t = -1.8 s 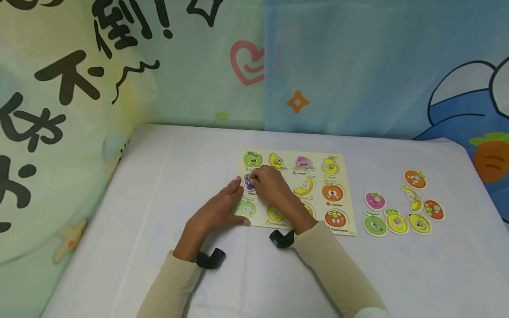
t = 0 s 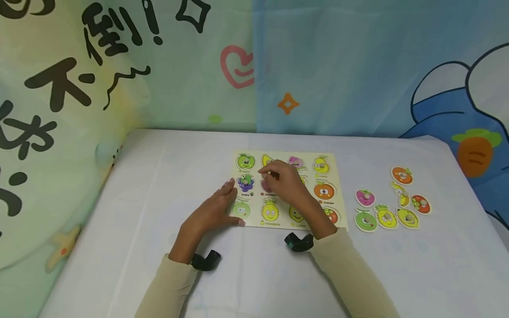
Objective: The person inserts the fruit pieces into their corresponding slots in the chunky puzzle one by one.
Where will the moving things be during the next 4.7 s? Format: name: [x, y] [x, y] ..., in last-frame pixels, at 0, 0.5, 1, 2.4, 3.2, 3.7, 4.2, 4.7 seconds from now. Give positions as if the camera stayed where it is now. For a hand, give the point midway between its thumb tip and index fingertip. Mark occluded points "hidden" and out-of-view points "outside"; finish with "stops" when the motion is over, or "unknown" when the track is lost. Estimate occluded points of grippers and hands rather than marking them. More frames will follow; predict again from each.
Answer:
pink strawberry puzzle piece: [365, 198] [365, 198] [365, 198] [365, 198] [363, 197] [363, 197] [348, 189] [318, 180]
right hand: [271, 173] [290, 176] [306, 180] [368, 187] [372, 194] [370, 194] [358, 185] [328, 177]

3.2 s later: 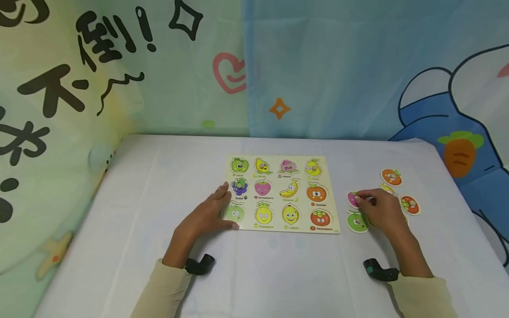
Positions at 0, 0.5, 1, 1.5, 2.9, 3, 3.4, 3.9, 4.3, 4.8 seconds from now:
pink strawberry puzzle piece: [355, 199] [354, 198] [340, 190] [311, 182] [262, 187] stops
right hand: [363, 195] [361, 195] [349, 187] [320, 179] [273, 184] [273, 185] [272, 185] [271, 185] [271, 185] [280, 177]

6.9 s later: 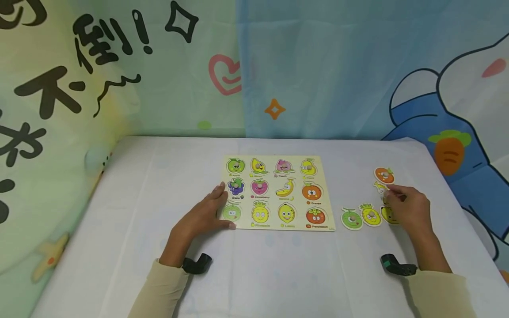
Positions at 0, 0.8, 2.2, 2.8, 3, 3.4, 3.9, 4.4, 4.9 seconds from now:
yellow banana puzzle piece: [382, 189] [381, 189] [334, 184] [292, 186] [290, 186] [287, 188] stops
right hand: [393, 189] [391, 191] [342, 183] [305, 185] [301, 186] [297, 188] stops

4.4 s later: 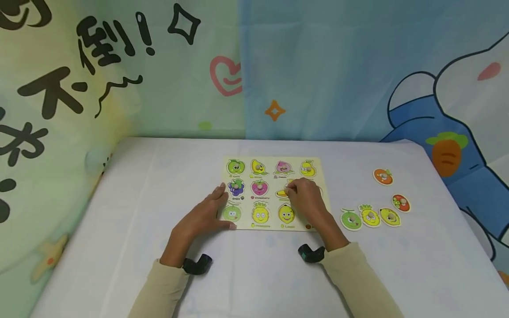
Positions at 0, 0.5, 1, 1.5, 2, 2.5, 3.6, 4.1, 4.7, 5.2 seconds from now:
orange fruit puzzle piece: [383, 177] [383, 177] [383, 177] [383, 177] [383, 177] [383, 177] [380, 174] [375, 173] [369, 171] [351, 176]
right hand: [295, 189] [295, 188] [318, 180] [342, 177] [363, 177] [385, 177] [391, 173] unknown

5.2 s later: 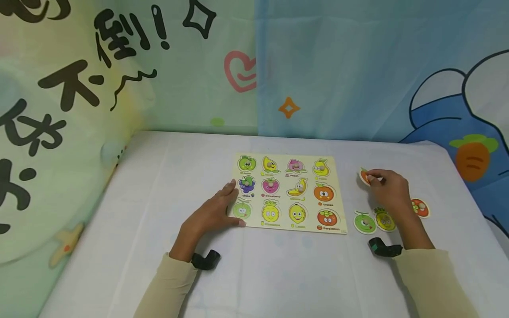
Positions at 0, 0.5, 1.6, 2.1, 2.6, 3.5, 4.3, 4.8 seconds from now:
orange fruit puzzle piece: [366, 178] [353, 182] [323, 192] [322, 192] [322, 192] [324, 191] stops
right hand: [374, 174] [360, 176] [332, 189] [331, 190] [329, 191] [331, 190] [363, 199] [375, 213]

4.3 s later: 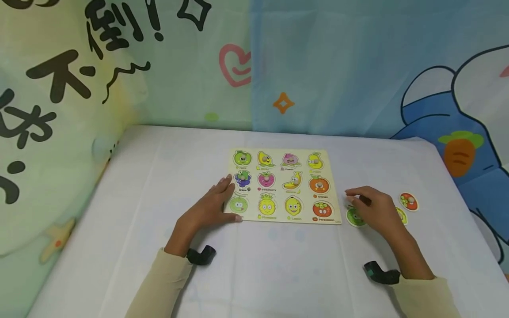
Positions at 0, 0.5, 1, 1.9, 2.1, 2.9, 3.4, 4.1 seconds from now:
green melon puzzle piece: [355, 216] [355, 216] [355, 216] [338, 207] [326, 205] [277, 200] [249, 200] [240, 201]
right hand: [355, 193] [367, 207] [364, 211] [348, 203] [336, 202] [288, 198] [261, 198] [252, 198]

